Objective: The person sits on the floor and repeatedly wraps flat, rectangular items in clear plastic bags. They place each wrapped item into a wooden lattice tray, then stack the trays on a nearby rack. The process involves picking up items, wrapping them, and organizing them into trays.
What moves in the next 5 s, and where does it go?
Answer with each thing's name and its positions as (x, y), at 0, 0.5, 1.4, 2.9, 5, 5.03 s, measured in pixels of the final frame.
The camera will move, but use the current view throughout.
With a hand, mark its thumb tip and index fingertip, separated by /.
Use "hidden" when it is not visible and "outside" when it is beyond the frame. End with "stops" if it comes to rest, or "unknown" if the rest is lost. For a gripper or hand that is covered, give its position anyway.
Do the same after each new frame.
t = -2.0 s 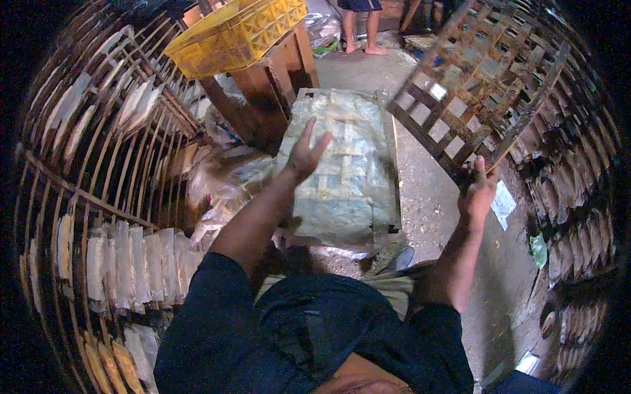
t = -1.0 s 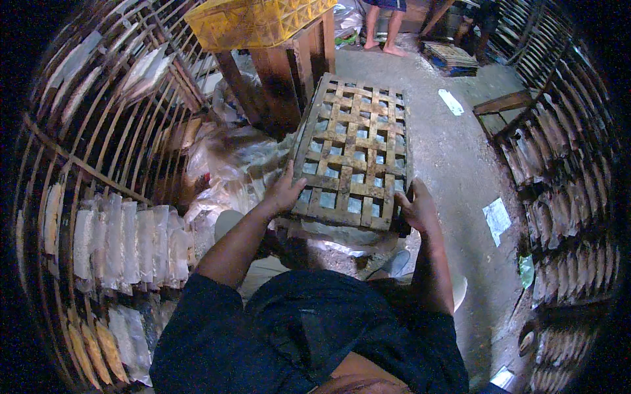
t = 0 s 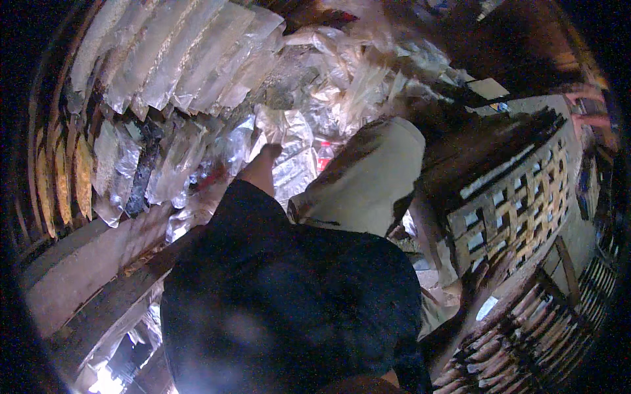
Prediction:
clear plastic sheet: (240, 143) (240, 143) (240, 139) (525, 238) (530, 230) (530, 230)
left hand: (285, 156)/(283, 151) (314, 161)/(311, 145) (260, 159)/(256, 151) (572, 149)/(576, 126) (469, 214)/(484, 218) (470, 211)/(486, 215)

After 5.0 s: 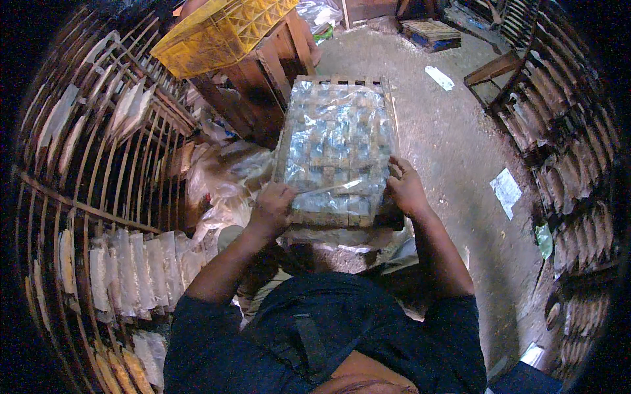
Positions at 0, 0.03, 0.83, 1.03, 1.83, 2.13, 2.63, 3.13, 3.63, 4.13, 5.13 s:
light bamboo lattice tray: hidden hidden hidden hidden (400, 137) (398, 134) (413, 145) (488, 73) (341, 125) (330, 143) (341, 139)
left hand: (291, 205)/(295, 194) (288, 204)/(292, 193) (276, 212)/(281, 200) (274, 216)/(280, 203) (328, 186)/(314, 150) unknown
right hand: (389, 179)/(391, 158) (390, 180)/(392, 158) (385, 182)/(385, 168) (385, 183)/(388, 169) (388, 177)/(388, 178) (384, 172)/(381, 177) (419, 175)/(426, 173) (491, 148)/(499, 139) (430, 178)/(426, 173) (395, 196)/(408, 178) (459, 164)/(469, 146)

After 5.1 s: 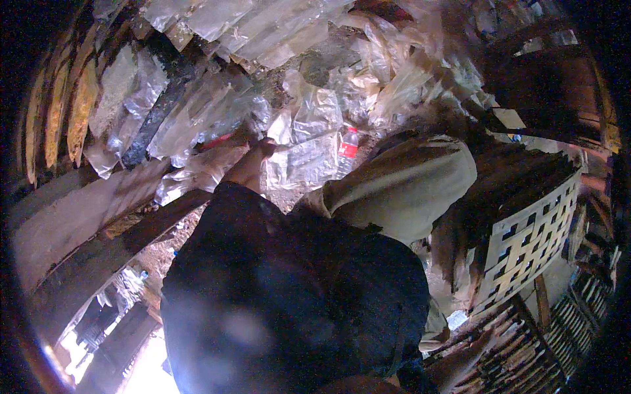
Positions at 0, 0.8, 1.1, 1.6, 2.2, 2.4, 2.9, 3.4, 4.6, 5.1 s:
cloudy yellowish plastic sheet: (304, 138) (395, 82) (531, 87) (574, 251) (507, 231) (507, 230) (506, 224) (501, 222) (583, 263) (539, 227)
left hand: (279, 141)/(274, 142) (391, 34)/(389, 30) unknown
right hand: (495, 324)/(504, 326) (491, 349)/(500, 348) (515, 316)/(529, 311) (535, 319)/(539, 316) (479, 309)/(481, 296) (477, 304)/(485, 294) (467, 301)/(467, 292) (457, 302)/(457, 306) (524, 353)/(530, 346) (488, 304)/(493, 298)

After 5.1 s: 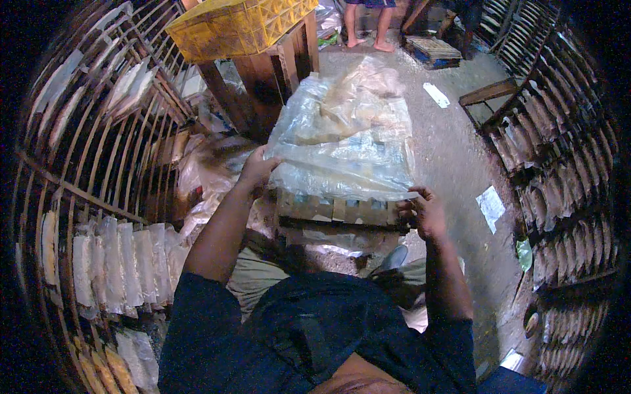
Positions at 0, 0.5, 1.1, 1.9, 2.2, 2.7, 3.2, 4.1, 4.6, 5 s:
cloudy yellowish plastic sheet: (345, 133) (340, 147) (339, 148) (336, 142) (335, 146) (352, 129) (370, 121) (345, 143) stops
left hand: (279, 158)/(276, 150) (274, 180)/(274, 171) (292, 189)/(273, 166) (300, 199)/(287, 183) (299, 201)/(290, 186) (322, 195)/(328, 166) (327, 185)/(344, 158) (308, 211)/(311, 199) (291, 192)/(274, 179) (289, 180)/(294, 187)
right hand: (413, 198)/(410, 190) (414, 215)/(409, 207) (388, 217)/(396, 192) (308, 100)/(321, 98) (309, 97)/(318, 97) (349, 69)/(347, 70) (364, 18)/(363, 7) (315, 86)/(329, 77) (427, 146)/(424, 146) (397, 178)/(396, 190)

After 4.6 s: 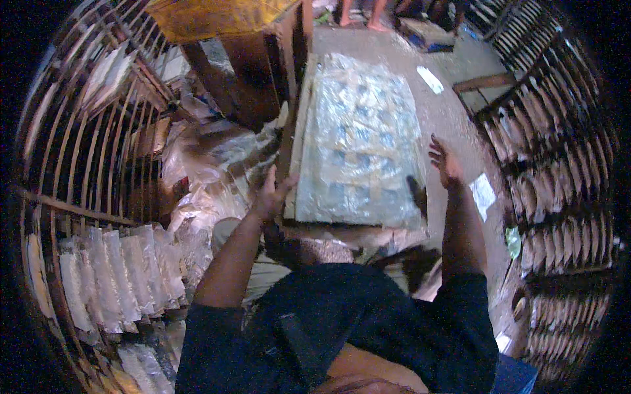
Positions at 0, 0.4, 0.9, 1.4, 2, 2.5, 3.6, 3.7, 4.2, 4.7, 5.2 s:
left hand: (295, 187)/(272, 171) (292, 175)/(295, 180) (279, 173)/(286, 175) (290, 174)/(292, 170) (287, 169)/(301, 171) (280, 168)/(276, 168) (309, 151)/(297, 119) (324, 141)/(318, 111) (340, 93)/(327, 72) (332, 89)/(321, 61) (324, 173)/(325, 132)
right hand: (435, 140)/(430, 138) (403, 171)/(401, 183) (397, 174)/(385, 172) (411, 174)/(404, 182) (410, 178)/(398, 172) (405, 180)/(395, 173) (403, 179)/(399, 175) (404, 177)/(419, 163) (359, 232)/(359, 194) (369, 227)/(372, 183) (403, 193)/(420, 167)

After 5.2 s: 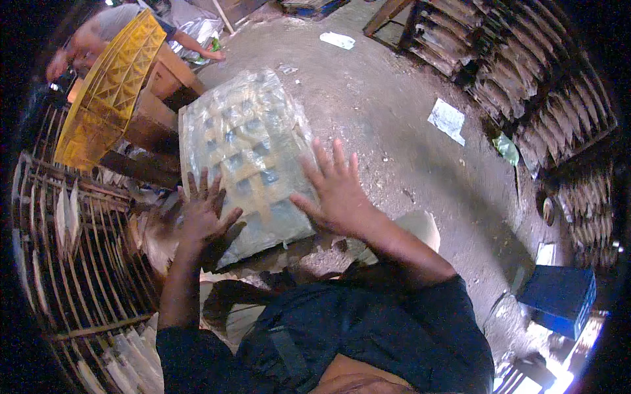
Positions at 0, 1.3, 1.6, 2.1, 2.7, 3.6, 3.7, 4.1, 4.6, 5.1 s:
left hand: (236, 212)/(217, 176) (249, 226)/(228, 190) (231, 219)/(202, 173) (209, 268)/(202, 260) (443, 104)/(425, 110) (518, 146)/(513, 139) (538, 156)/(531, 147) (563, 241)/(560, 234) (577, 298)/(577, 284) (589, 291)/(588, 273)
right hand: (302, 197)/(312, 156) (377, 140)/(384, 131) (433, 252)/(447, 251) (460, 288)/(465, 287) (485, 381)/(482, 384) (485, 393)/outside (489, 391)/outside outside outside outside

